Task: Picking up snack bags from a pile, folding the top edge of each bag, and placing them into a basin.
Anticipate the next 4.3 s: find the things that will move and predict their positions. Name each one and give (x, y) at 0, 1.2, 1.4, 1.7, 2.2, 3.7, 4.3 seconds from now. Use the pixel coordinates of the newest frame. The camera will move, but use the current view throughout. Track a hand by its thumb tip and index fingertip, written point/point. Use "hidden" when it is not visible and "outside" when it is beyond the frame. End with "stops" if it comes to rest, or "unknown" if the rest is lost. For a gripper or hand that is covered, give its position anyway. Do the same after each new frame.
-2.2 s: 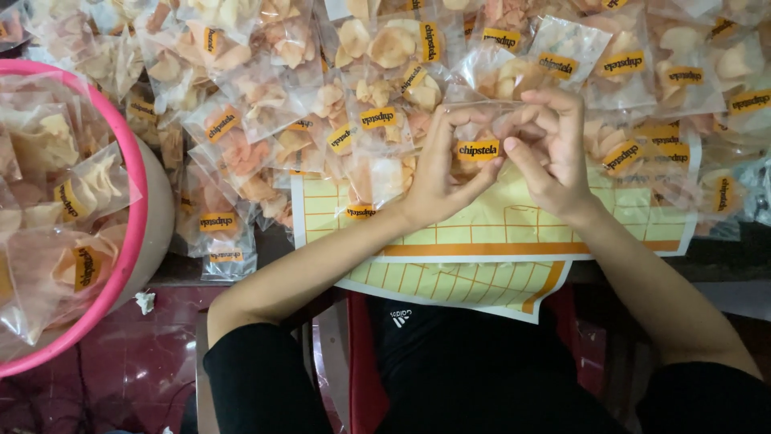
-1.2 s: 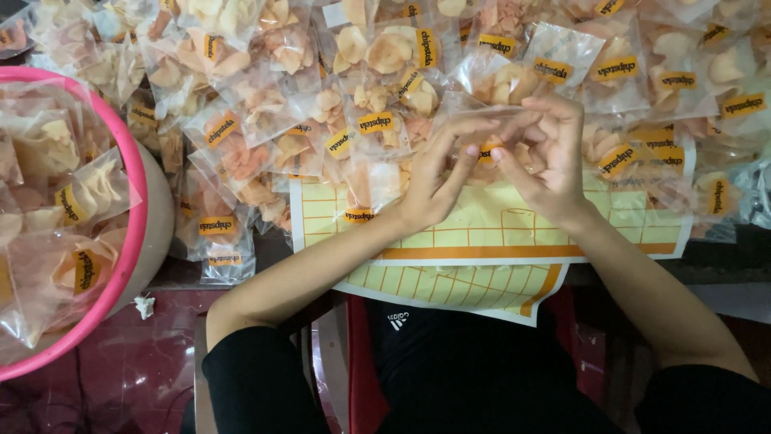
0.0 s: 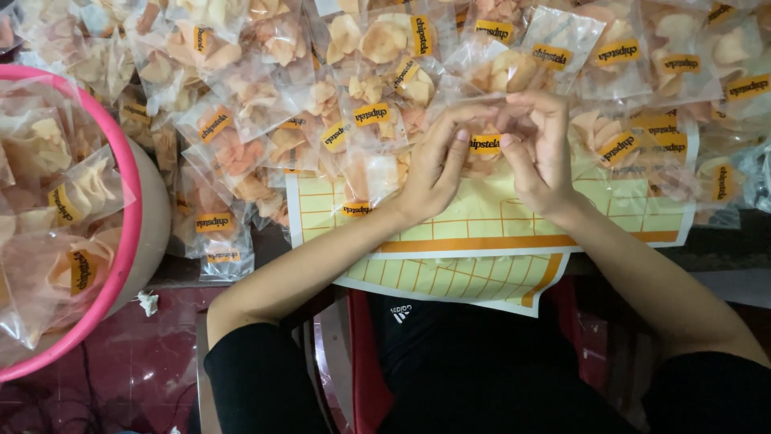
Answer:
clear snack bag with orange label: (484, 142) (478, 140) (477, 140) (479, 138) (481, 138) (478, 126) (484, 124)
left hand: (466, 127)/(497, 106) (479, 136)/(491, 109) (481, 137)/(491, 111) (477, 133)/(493, 110) (461, 124)/(490, 105) (473, 123)/(490, 84) (480, 126)/(505, 77)
right hand: (505, 131)/(515, 93) (497, 142)/(505, 105) (493, 144)/(501, 107) (491, 146)/(503, 107) (493, 146)/(509, 113) (485, 142)/(506, 110) (483, 142)/(495, 109)

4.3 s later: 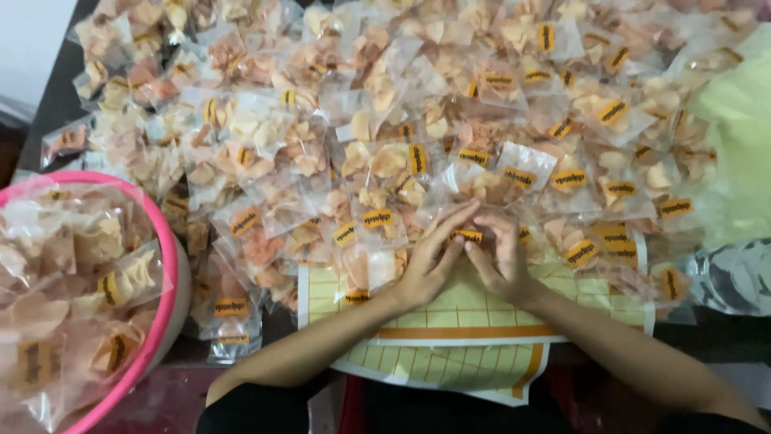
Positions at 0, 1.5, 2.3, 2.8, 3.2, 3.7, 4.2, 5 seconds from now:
clear snack bag with orange label: (467, 233) (464, 228) (464, 230) (466, 235) (476, 233) (503, 258) (552, 260) (560, 235)
left hand: (463, 235)/(482, 202) (467, 234)/(478, 200) (464, 232)/(480, 203) (469, 242)/(479, 205) (470, 250)/(470, 204) (468, 261)/(470, 218) (502, 281)/(529, 254) (563, 307)/(611, 295)
right hand: (468, 244)/(476, 220) (480, 248)/(485, 226) (480, 248)/(485, 222) (479, 252)/(488, 226) (482, 241)/(508, 213) (504, 241)/(491, 224) (547, 226)/(532, 189) (644, 249)/(613, 245)

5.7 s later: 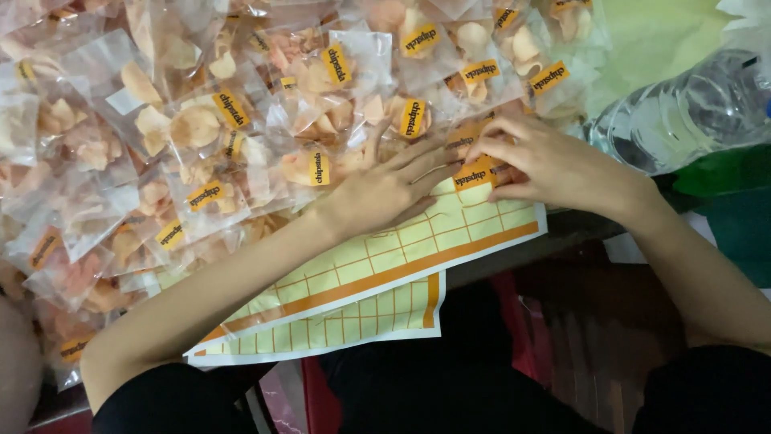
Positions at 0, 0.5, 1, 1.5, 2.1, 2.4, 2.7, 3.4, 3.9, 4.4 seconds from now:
orange chipstela sticker: (473, 175) (473, 175) (475, 178) (472, 179) (465, 177) (462, 170) (460, 165) stops
left hand: (436, 198)/(460, 164) (451, 190)/(455, 169) (457, 189)/(457, 171) (459, 178)/(446, 168) (446, 165)/(432, 155) (443, 159)/(431, 154) stops
right hand: (493, 202)/(470, 164) (490, 197)/(475, 166) (487, 200)/(470, 166) (486, 201)/(469, 164) (474, 184)/(466, 179) (470, 184)/(454, 176) (478, 171)/(456, 176) (477, 171)/(456, 173) (474, 174)/(461, 173) (463, 177)/(456, 176)

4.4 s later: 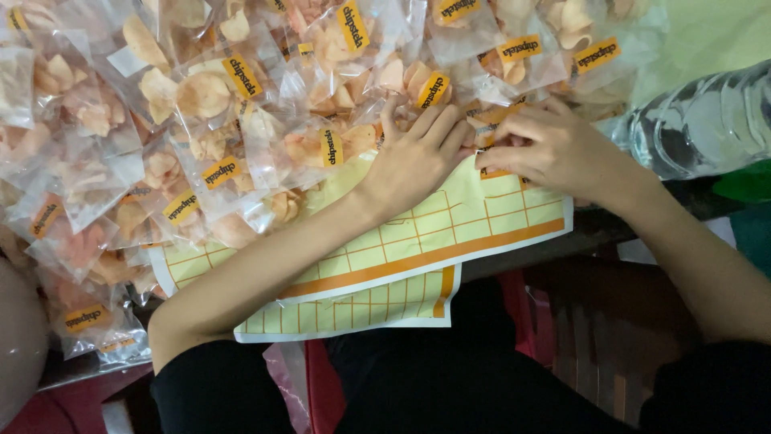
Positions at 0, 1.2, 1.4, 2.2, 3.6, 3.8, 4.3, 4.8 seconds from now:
orange chipstela sticker: (489, 145) (522, 134) (454, 173) hidden outside outside outside (252, 42)
clear snack bag of pale chips: hidden hidden hidden hidden outside outside (117, 23) (257, 163)
left hand: (472, 142)/(459, 133) (390, 141)/(405, 134) (323, 145)/(334, 135) (142, 153)/(142, 144) (193, 13)/outside outside (96, 49)/(113, 89) (277, 204)/(247, 157)
right hand: (491, 163)/(485, 162) (524, 154)/(559, 135) (458, 178)/(474, 162) (274, 158)/(268, 158) (246, 9)/outside (231, 8)/outside (214, 67)/outside (291, 178)/(283, 42)

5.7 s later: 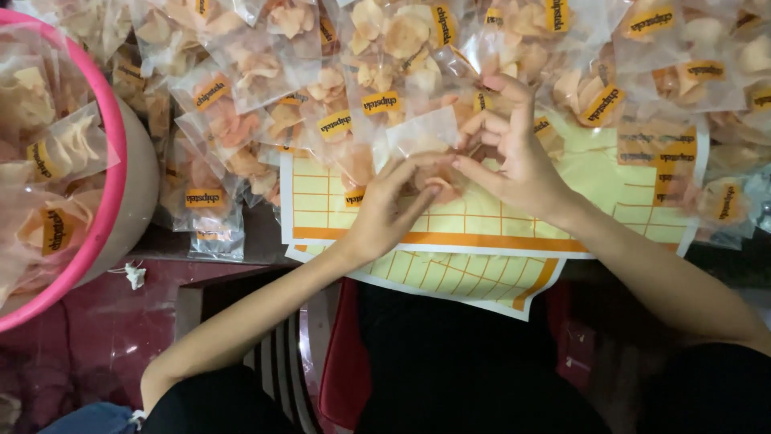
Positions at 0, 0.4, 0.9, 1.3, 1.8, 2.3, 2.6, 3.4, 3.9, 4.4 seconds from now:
orange chipstela sticker: (465, 66) (427, 195) (460, 175) (465, 162) (470, 147) (495, 117) (469, 154) (458, 201) (482, 131) (510, 108)
clear snack bag of pale chips: (429, 159) (416, 147) (459, 130) (446, 140) (444, 137) (446, 141) (444, 138) (406, 146) (424, 159) (457, 160)
left hand: (439, 187)/(449, 157) (434, 179)/(440, 137) (466, 172)/(479, 123) (455, 173)/(459, 133) (451, 169)/(453, 116) (448, 172)/(436, 108) (451, 171)/(437, 102) (411, 164)/(417, 118) (415, 181)/(436, 146) (439, 165)/(442, 130)
right hand: (453, 161)/(482, 82) (443, 211)/(443, 205) (480, 187)/(477, 182) (477, 147)/(478, 145) (480, 141)/(493, 131) (496, 108)/(507, 80) (480, 145)/(483, 133) (463, 186)/(467, 187) (469, 159)/(496, 122) (480, 133)/(530, 102)

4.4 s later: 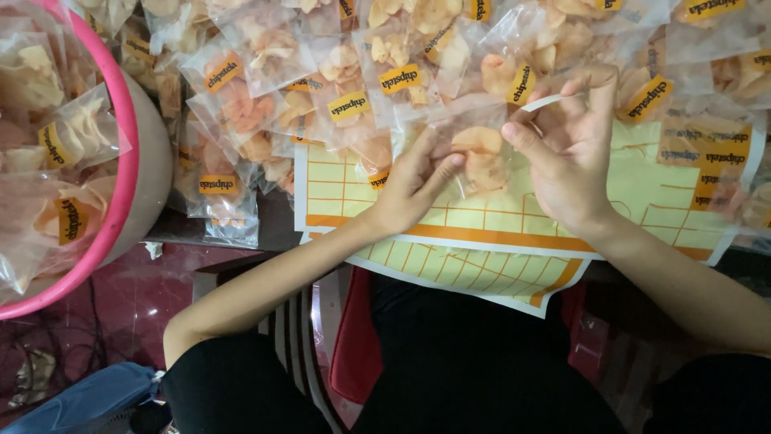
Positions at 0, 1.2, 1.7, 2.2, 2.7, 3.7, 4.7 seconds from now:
orange chipstela sticker: (542, 102) (541, 74) (538, 94) (537, 94) (546, 87) (477, 150) (476, 148)
clear snack bag of pale chips: (479, 154) (520, 136) (493, 150) (491, 151) (484, 157) (475, 166) (475, 158)
left hand: (459, 159)/(465, 121) (464, 167)/(465, 106) (462, 160)/(468, 130) (463, 160)/(473, 141) (480, 184)/(479, 127) (479, 182)/(468, 111) (462, 157)/(470, 113)
right hand: (506, 128)/(566, 97) (547, 91)/(603, 61) (520, 115)/(575, 80) (520, 116)/(570, 81) (527, 116)/(565, 80) (478, 149)/(499, 123) (480, 149)/(495, 128)

